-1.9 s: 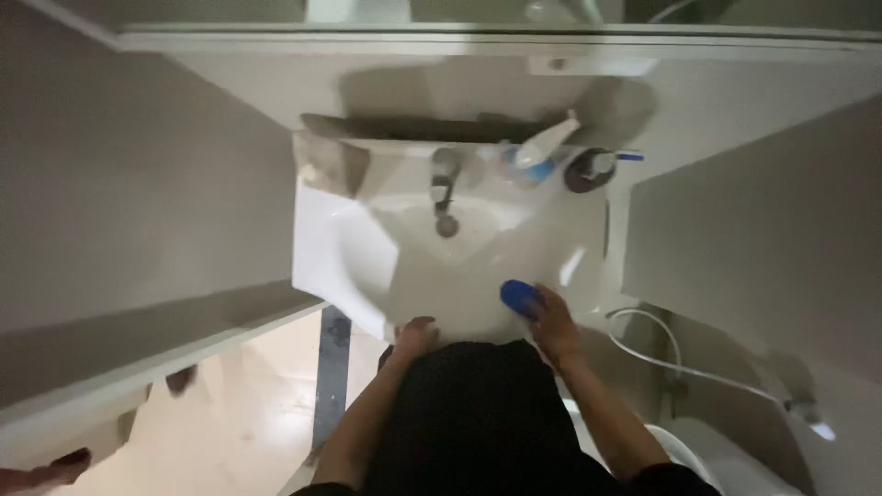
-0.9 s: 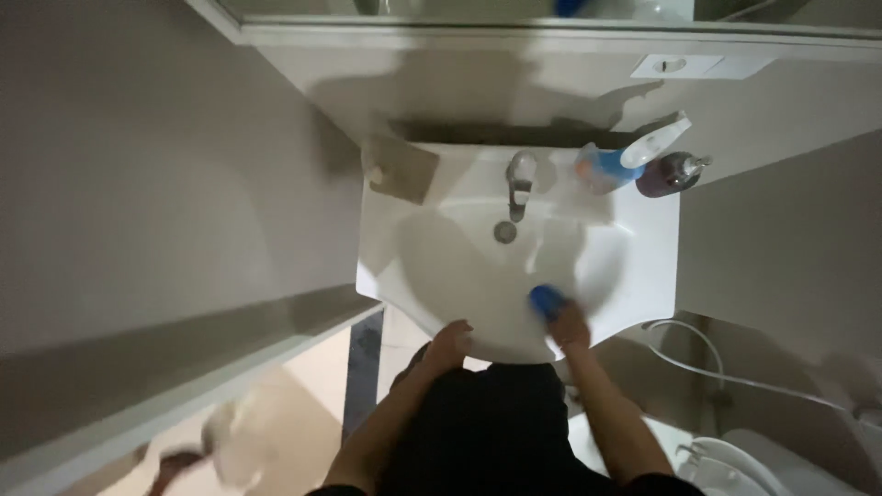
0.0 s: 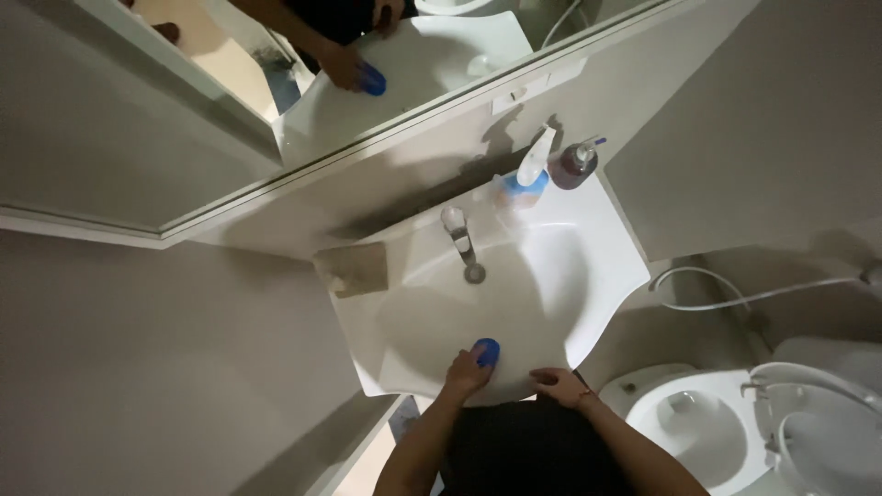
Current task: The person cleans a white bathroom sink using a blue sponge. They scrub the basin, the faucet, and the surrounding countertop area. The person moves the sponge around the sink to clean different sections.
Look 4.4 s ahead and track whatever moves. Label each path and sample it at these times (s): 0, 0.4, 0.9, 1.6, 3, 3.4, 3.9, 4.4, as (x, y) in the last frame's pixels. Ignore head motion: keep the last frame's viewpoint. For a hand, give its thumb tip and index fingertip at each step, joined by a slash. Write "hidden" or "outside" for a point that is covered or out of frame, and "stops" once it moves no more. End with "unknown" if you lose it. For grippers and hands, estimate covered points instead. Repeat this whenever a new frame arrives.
blue scrub brush: (487, 353) (486, 351) (499, 348) (523, 315) (428, 343) (481, 345) (490, 354) (397, 317)
left hand: (489, 365)/(483, 348) (492, 358)/(478, 348) (508, 354)/(488, 340) (540, 318)/(525, 307) (432, 348)/(427, 336) (486, 351)/(478, 338) (497, 372)/(491, 355) (400, 329)/(397, 308)
right hand: (531, 385)/(530, 371) (546, 372)/(545, 362) (589, 364)/(588, 358) (537, 320)/(536, 303) (554, 341)/(558, 333) stops

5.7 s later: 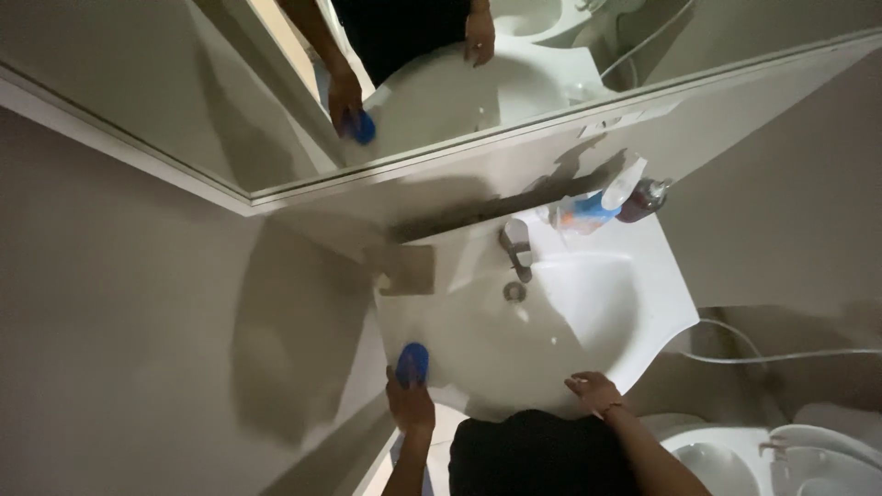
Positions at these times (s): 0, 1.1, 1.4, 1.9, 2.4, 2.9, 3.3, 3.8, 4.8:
blue scrub brush: (412, 365) (389, 415) (377, 397) (367, 356) (418, 331) (490, 379) (533, 400) (614, 345) (617, 298)
left hand: (422, 384)/(408, 365) (399, 410)/(409, 407) (381, 377)/(376, 371) (380, 364)/(368, 369) (420, 352)/(421, 326) (493, 394)/(496, 370) (537, 416)/(525, 386) (550, 402)/(535, 371) (576, 405)/(546, 380)
right hand: (566, 384)/(570, 380) (555, 392)/(561, 389) (549, 393)/(555, 389) (554, 392)/(560, 390) (557, 391)/(562, 391) (561, 391)/(568, 386) (537, 420)/(526, 383) (625, 335)/(638, 336) (629, 301)/(630, 298)

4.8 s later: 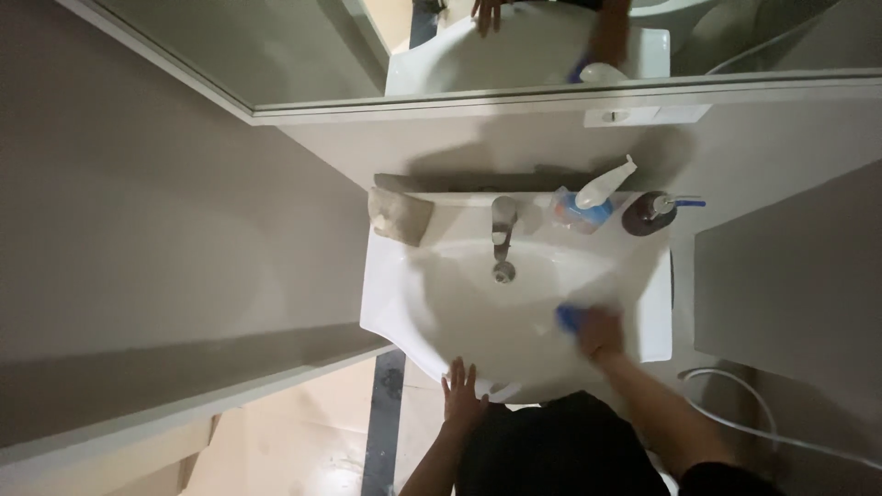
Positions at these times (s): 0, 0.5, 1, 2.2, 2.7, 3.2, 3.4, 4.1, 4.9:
blue scrub brush: (573, 320) (578, 303) (522, 363) (552, 345) (578, 304) (575, 293) (570, 306) (557, 314) (525, 358)
right hand: (583, 328)/(586, 325) (588, 313)/(584, 294) (527, 386)/(525, 354) (554, 365)/(549, 338) (578, 307)/(589, 304) (573, 295)/(586, 302) (571, 321)/(573, 313) (565, 333)/(560, 324) (536, 372)/(533, 358)

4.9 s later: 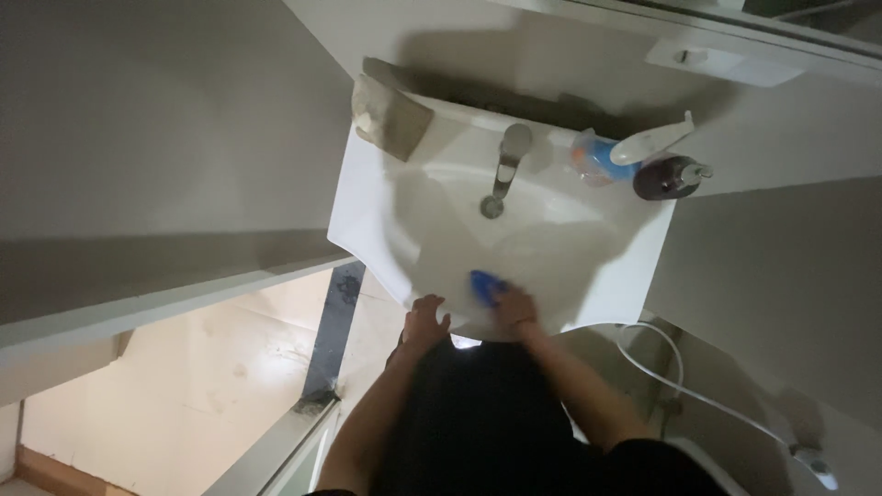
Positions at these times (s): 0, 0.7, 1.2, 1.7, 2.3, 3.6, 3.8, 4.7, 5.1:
blue scrub brush: (488, 288) (487, 281) (514, 277) (464, 276) (418, 270) (401, 248) (387, 196) (398, 241) (413, 140)
left hand: (449, 317)/(443, 300) (417, 297)/(422, 290) (399, 283)/(414, 277) (404, 277)/(410, 272) (414, 276)/(413, 266) (402, 255)/(400, 250) (387, 202)/(390, 200) (396, 244)/(400, 234) (422, 166)/(424, 138)
right hand: (496, 303)/(495, 288) (499, 285)/(499, 279) (505, 291)/(511, 281) (474, 277)/(484, 273) (403, 295)/(410, 291) (459, 313)/(460, 309) (466, 314)/(466, 308) (461, 310)/(463, 307) (453, 309)/(456, 305)

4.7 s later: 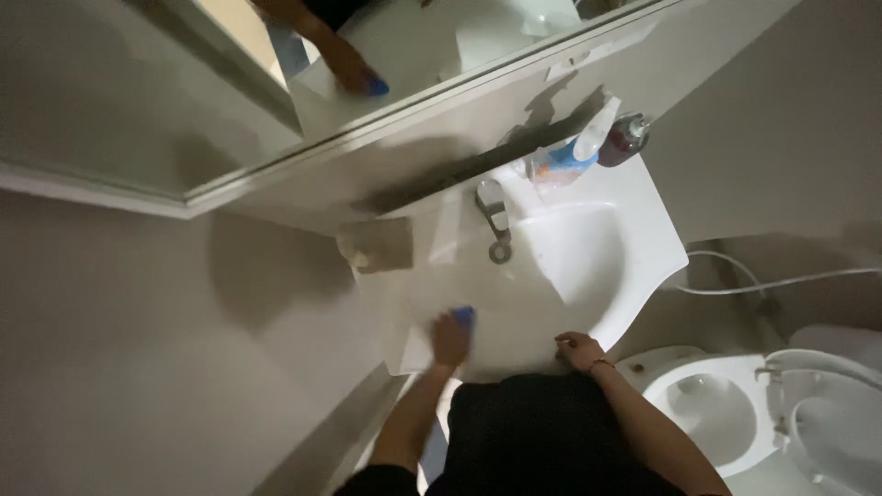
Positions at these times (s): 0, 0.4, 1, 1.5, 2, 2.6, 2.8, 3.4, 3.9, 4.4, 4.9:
blue scrub brush: (463, 322) (431, 234) (437, 218) (462, 329) (566, 348) (653, 249) (665, 195) (598, 290) (601, 281) (614, 238) (602, 279)
left hand: (463, 326)/(460, 316) (449, 249)/(439, 227) (450, 238)/(446, 208) (471, 342)/(470, 320) (567, 359)/(567, 330) (572, 352)/(549, 326) (572, 351)/(549, 328) (574, 342)/(550, 331) (573, 337)/(551, 329) (573, 338)/(552, 332) (579, 332)/(562, 325)
right hand: (559, 342)/(557, 338) (550, 346)/(549, 342) (569, 349)/(565, 346) (571, 343)/(565, 341) (574, 359)/(559, 322) (666, 267)/(660, 245) (666, 211)/(673, 186) (608, 298)/(598, 280) (612, 286)/(608, 278) (624, 241)/(618, 238) (617, 291)/(619, 278)

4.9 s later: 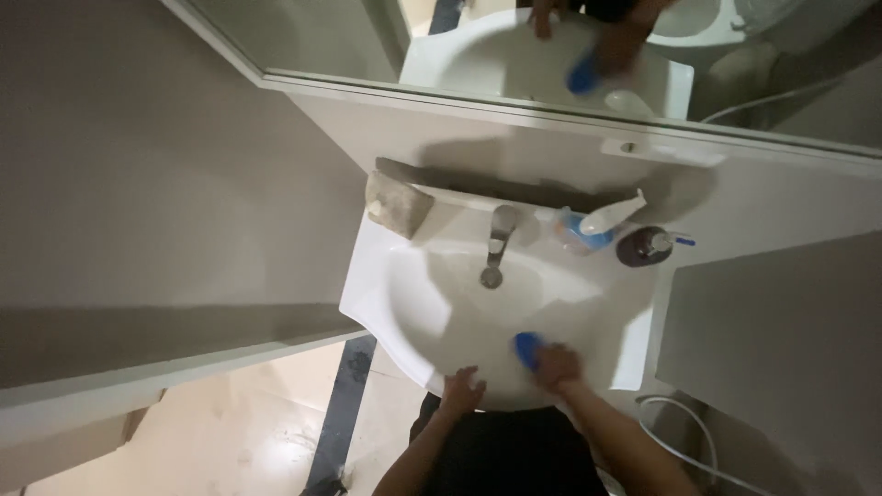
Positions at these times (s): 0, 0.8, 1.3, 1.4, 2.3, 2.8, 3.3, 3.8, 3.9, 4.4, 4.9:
blue scrub brush: (531, 351) (463, 367) (402, 286) (422, 324) (446, 343) (438, 295) (478, 340) (510, 370) (505, 376) (495, 384) (490, 374)
left hand: (482, 381)/(475, 366) (464, 377)/(467, 360) (398, 300)/(409, 294) (425, 324)/(429, 317) (448, 351)/(452, 341) (447, 307)/(432, 295) (489, 353)/(486, 332) (510, 393)/(514, 371) (506, 401)/(512, 374) (490, 400)/(477, 363) (489, 389)/(477, 363)
right hand: (534, 369)/(545, 360) (473, 390)/(471, 381) (482, 388)/(488, 383) (482, 384)/(486, 381) (473, 399)/(477, 392) (499, 409)/(502, 407) (529, 410)/(535, 409) (528, 391)/(518, 366) (513, 386)/(507, 376) (506, 395)/(502, 365) (497, 390)/(506, 362)

